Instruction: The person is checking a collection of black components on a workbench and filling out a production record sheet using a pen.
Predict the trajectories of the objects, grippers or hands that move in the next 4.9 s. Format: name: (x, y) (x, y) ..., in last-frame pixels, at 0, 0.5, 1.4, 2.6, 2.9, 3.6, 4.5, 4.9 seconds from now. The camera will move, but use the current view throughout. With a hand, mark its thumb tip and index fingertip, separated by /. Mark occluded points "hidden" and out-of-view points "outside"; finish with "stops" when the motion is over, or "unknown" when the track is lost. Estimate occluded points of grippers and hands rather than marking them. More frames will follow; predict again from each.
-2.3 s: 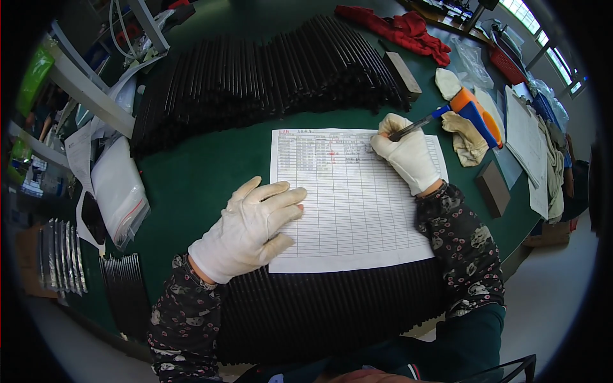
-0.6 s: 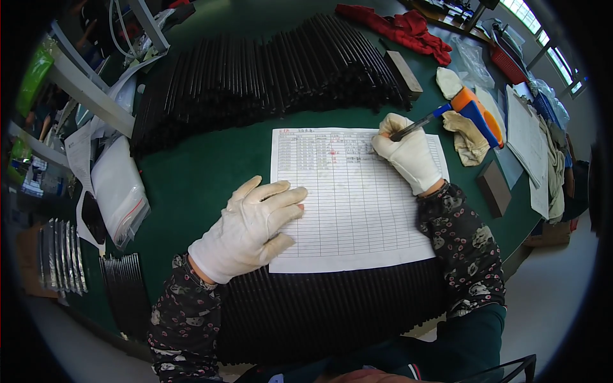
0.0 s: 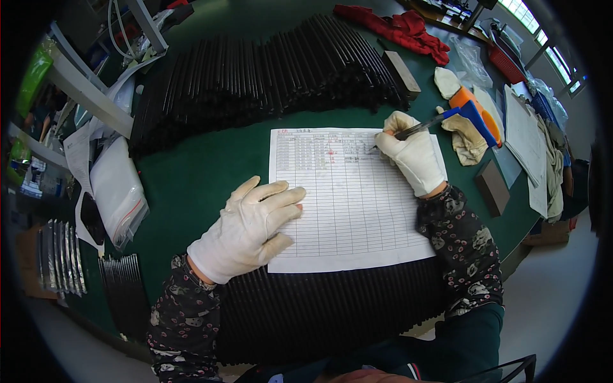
pen with blue cap: (419, 127) (410, 132) (410, 132) (410, 132) (410, 132) (411, 131) (469, 122) (454, 217)
white production record sheet: (351, 197) (351, 197) (351, 198) (350, 198) (350, 197) (351, 198) (361, 195) (361, 189)
right hand: (377, 139)/(386, 143) (370, 148)/(380, 150) (371, 147)/(380, 149) (372, 147)/(380, 149) (371, 147)/(379, 149) (372, 147)/(381, 149) (430, 103)/(420, 105) (440, 212)/(451, 189)

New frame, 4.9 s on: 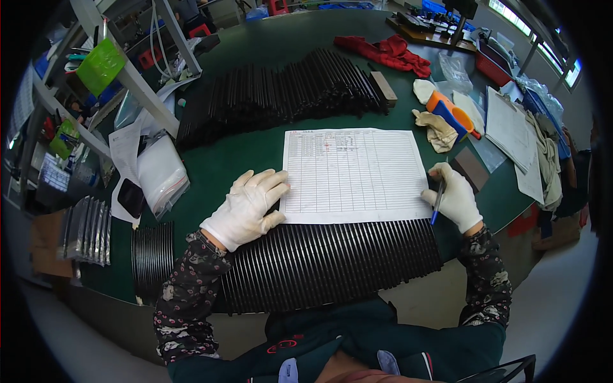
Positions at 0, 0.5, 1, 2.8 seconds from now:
pen with blue cap: (439, 199) (421, 211) (492, 204) (184, 175)
white production record sheet: (352, 174) (351, 168) (425, 116) (90, 156)
left hand: (279, 217)/(284, 187) (216, 264)/(212, 243) (201, 272)/(198, 256) (241, 275)/(229, 261)
right hand: (425, 195)/(433, 176) (425, 202)/(415, 195) (469, 190)/(464, 185) (183, 155)/(147, 155)

